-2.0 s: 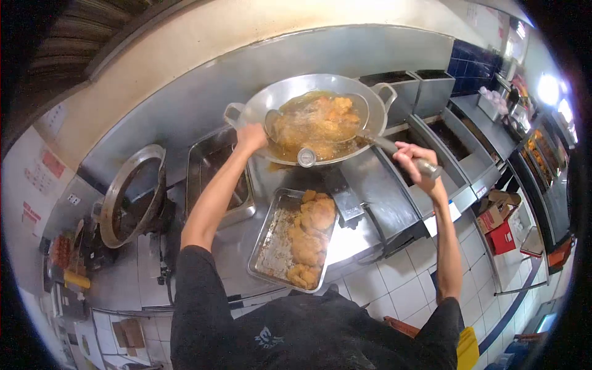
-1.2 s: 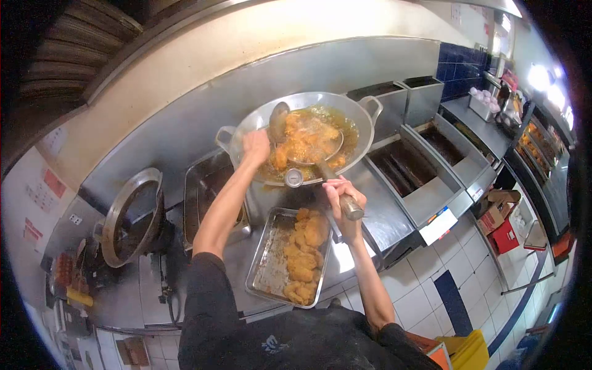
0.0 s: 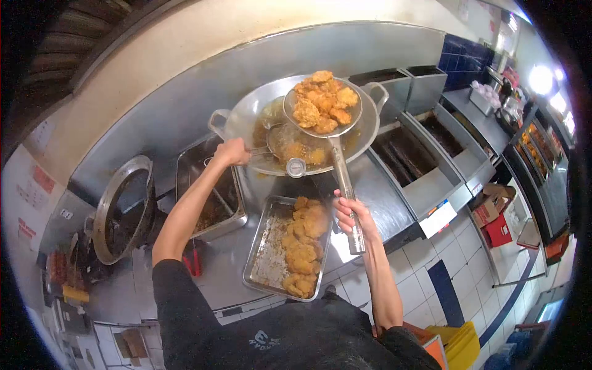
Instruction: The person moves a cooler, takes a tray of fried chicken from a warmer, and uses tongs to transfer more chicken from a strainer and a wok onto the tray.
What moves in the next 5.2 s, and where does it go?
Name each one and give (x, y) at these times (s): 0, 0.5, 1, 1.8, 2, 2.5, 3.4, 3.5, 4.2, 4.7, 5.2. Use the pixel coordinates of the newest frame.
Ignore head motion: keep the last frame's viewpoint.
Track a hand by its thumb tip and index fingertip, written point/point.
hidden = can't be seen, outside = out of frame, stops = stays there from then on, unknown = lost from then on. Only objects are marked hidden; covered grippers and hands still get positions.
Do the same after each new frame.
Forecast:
large long-handled metal strainer: (322, 107) (328, 106) (320, 107) (327, 111) (325, 112) (313, 111) (295, 111) (294, 114) (299, 115) (304, 114) (318, 113)
small wire-handled mesh skimmer: (286, 142) (307, 149) (296, 148) (270, 89) (296, 83) (250, 76) (282, 123) (281, 137) (298, 154) (267, 138) (240, 91)
batch of fried chicken pieces: (323, 103) (328, 100) (320, 100) (330, 105) (328, 108) (313, 105) (293, 107) (292, 109) (298, 109) (305, 109) (317, 107)
golden fried chicken piece: (298, 151) (298, 151) (308, 155) (284, 97) (311, 91) hidden hidden hidden hidden hidden hidden
round fried chicken piece: hidden hidden hidden hidden hidden hidden hidden hidden (308, 151) (268, 137) (237, 91)
left hand: (245, 154)/(242, 150) (262, 156)/(263, 153) (250, 157)/(251, 156) (225, 108)/(222, 106) (254, 88)/(249, 84) (212, 89)/(212, 87) (263, 134)/(263, 132) (268, 137)/(269, 133) (257, 156)/(260, 151) (220, 149)/(221, 144) (193, 115)/(190, 110)
right hand: (344, 196)/(337, 191) (341, 210)/(337, 202) (336, 210)/(332, 202) (328, 216)/(325, 208) (329, 213)/(326, 207) (333, 213)/(326, 205) (322, 216)/(318, 205) (322, 216)/(318, 205) (323, 217)/(318, 208) (325, 219)/(320, 211) (327, 226)/(322, 217)

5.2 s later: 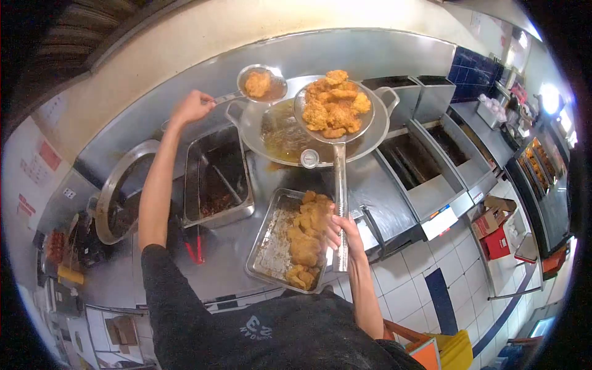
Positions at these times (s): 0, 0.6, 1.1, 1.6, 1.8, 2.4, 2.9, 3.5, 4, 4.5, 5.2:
large long-handled metal strainer: (335, 110) (333, 111) (331, 111) (328, 112) (328, 113) (327, 115) (326, 113) (325, 114) (324, 112) (223, 107) (219, 159)
small wire-handled mesh skimmer: (262, 84) (283, 82) (255, 92) (211, 201) (207, 201) (195, 194) (210, 193) stops
batch of fried chicken pieces: (335, 105) (334, 106) (331, 106) (327, 108) (328, 108) (328, 109) (326, 107) (326, 107) (323, 105) (225, 100) (220, 155)
left hand: (215, 103)/(212, 99) (248, 104)/(245, 101) (226, 148)/(228, 155) (185, 239)/(182, 240) (185, 241)/(181, 242) (194, 229)/(194, 233) (311, 211)/(317, 208) (352, 212)/(357, 210) (351, 220)/(351, 217) (241, 216)/(245, 213) (220, 221)/(227, 223)
right hand: (337, 214)/(332, 206) (342, 212)/(337, 205) (344, 212)/(337, 205) (344, 213)/(336, 204) (344, 214)/(336, 205) (347, 214)/(341, 205) (345, 218)/(339, 209) (345, 231)/(346, 230) (336, 237)/(338, 226) (227, 236)/(232, 238) (210, 233)/(214, 229)

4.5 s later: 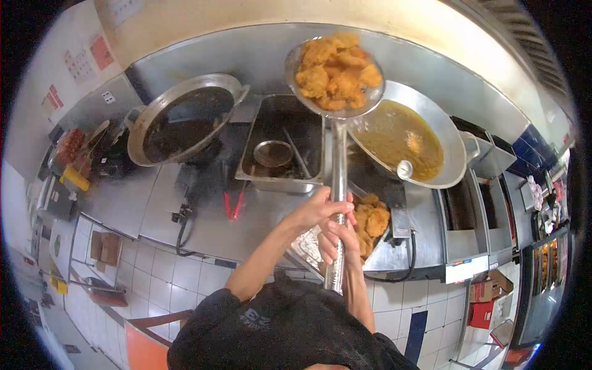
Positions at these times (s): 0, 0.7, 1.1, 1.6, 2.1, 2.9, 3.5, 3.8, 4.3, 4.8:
large long-handled metal strainer: (335, 78) (298, 125) (290, 121) stops
red-handled metal tongs: (233, 194) (233, 194) (233, 194) (233, 194) (233, 194) (213, 197) (268, 138) (269, 133) (266, 156) (311, 236)
batch of fried chicken pieces: (337, 72) (299, 121) (291, 118) stops
clump of fried chicken: hidden hidden hidden hidden hidden (276, 120) (273, 118) (272, 117) (288, 129) (343, 193)
left hand: (351, 203)/(351, 200) (293, 191)/(297, 195) (272, 192)/(276, 192) (254, 223)/(259, 223) (261, 218)/(259, 215) (217, 211)/(216, 212) (265, 138)/(272, 150) (268, 130)/(274, 139) (262, 161)/(271, 169) (298, 254)/(307, 258)
right hand: (334, 219)/(334, 222) (279, 200)/(283, 196) (275, 187)/(274, 189) (277, 184)/(275, 192) (332, 252)/(332, 251) (369, 278)/(366, 278) (380, 279)/(378, 278) (375, 286)/(374, 286) (379, 300)/(377, 299) (389, 293)/(386, 292)

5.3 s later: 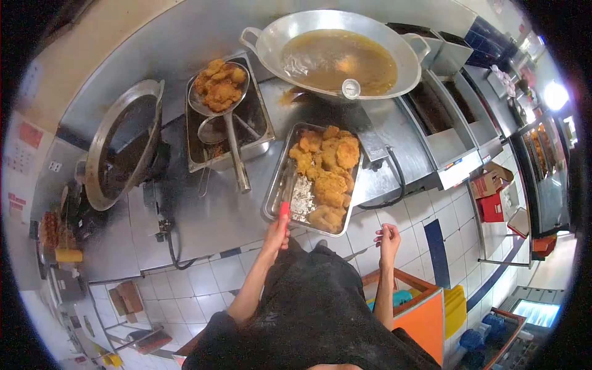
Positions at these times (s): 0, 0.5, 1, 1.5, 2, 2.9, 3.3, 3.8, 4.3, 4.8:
red-handled metal tongs: (287, 196) (288, 182) (299, 166) (298, 154) (293, 122) (277, 112) (194, 90) (195, 117) (200, 110) (208, 116)
clump of fried chicken: (304, 152) (304, 146) (305, 142) (308, 143) (308, 136) (308, 142) stops
left hand: (285, 210)/(290, 220) (285, 201)/(281, 201) (291, 179)/(288, 184) (288, 165)/(278, 163) (283, 123)/(283, 108) (266, 116)/(259, 97) (188, 96)/(172, 95) (195, 121)/(184, 135) (192, 113)/(194, 132) (207, 119)/(203, 133)
right hand: (384, 222)/(382, 222) (344, 223)/(348, 221) (345, 223)/(348, 221) (345, 223)/(350, 220) (347, 223)/(350, 221) (345, 224)/(348, 221) (346, 223)/(349, 224) (345, 223)/(348, 223) (326, 194)/(331, 191) (245, 174)/(251, 154)

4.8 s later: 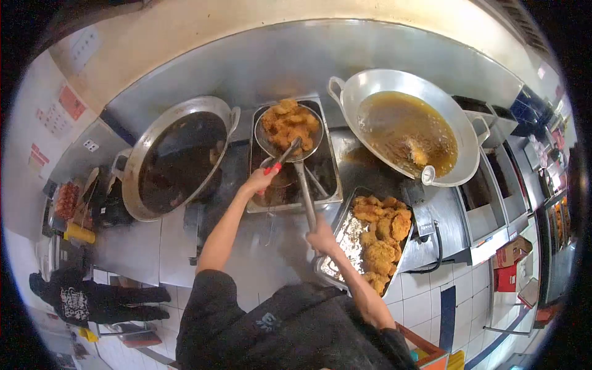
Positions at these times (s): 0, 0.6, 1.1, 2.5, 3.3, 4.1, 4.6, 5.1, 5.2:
red-handled metal tongs: (280, 161) (293, 160) (290, 172) (360, 211) (347, 221) (353, 228) (356, 218) (357, 210) (357, 208)
flat fried chicken piece: hidden (306, 148) (303, 148) (358, 219) (350, 229) (345, 237) (349, 233) (360, 218) (361, 217)
left hand: (279, 165)/(271, 177) (294, 169)/(289, 182) (285, 185)/(287, 187) (350, 215)/(351, 198) (333, 226)/(335, 207) (340, 225)/(345, 209) (345, 214)/(351, 203) (346, 211)/(354, 193) (346, 211)/(353, 192)
right hand: (307, 230)/(316, 211) (309, 246)/(318, 233) (311, 244)/(319, 231) (306, 241)/(316, 228) (304, 241)/(312, 229) (307, 241)/(314, 232) stops

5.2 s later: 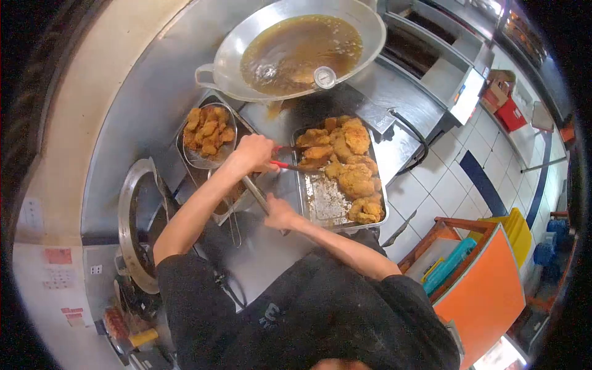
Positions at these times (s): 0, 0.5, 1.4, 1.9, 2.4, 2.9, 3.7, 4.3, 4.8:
large long-handled metal strainer: (209, 135) (198, 142) (195, 149) (195, 151) (193, 153) (196, 152) (210, 140) (200, 145) (200, 145)
red-handled metal tongs: (286, 158) (197, 173) (197, 169) (202, 183) (199, 184) (208, 180) (280, 180) (194, 181) (206, 177)
batch of fried chicken pieces: (208, 129) (193, 134) (189, 141) (190, 145) (189, 148) (192, 145) (208, 135) (196, 138) (196, 138)
small fried chicken piece: hidden hidden hidden hidden hidden (221, 154) (310, 171) (318, 184) (318, 184)
left hand: (276, 168)/(272, 146) (200, 183)/(196, 192) (201, 172)/(203, 185) (203, 191)/(196, 191) (200, 191)/(199, 198) (209, 189)/(202, 187) (267, 193)/(264, 178) (198, 188)/(191, 198) (200, 172)/(213, 181)
right hand: (269, 216)/(272, 199) (268, 216)/(268, 200) (275, 217)/(274, 200) (281, 215)/(277, 195) (279, 216)/(276, 193) (281, 219)/(279, 202) (281, 223)/(282, 205) stops

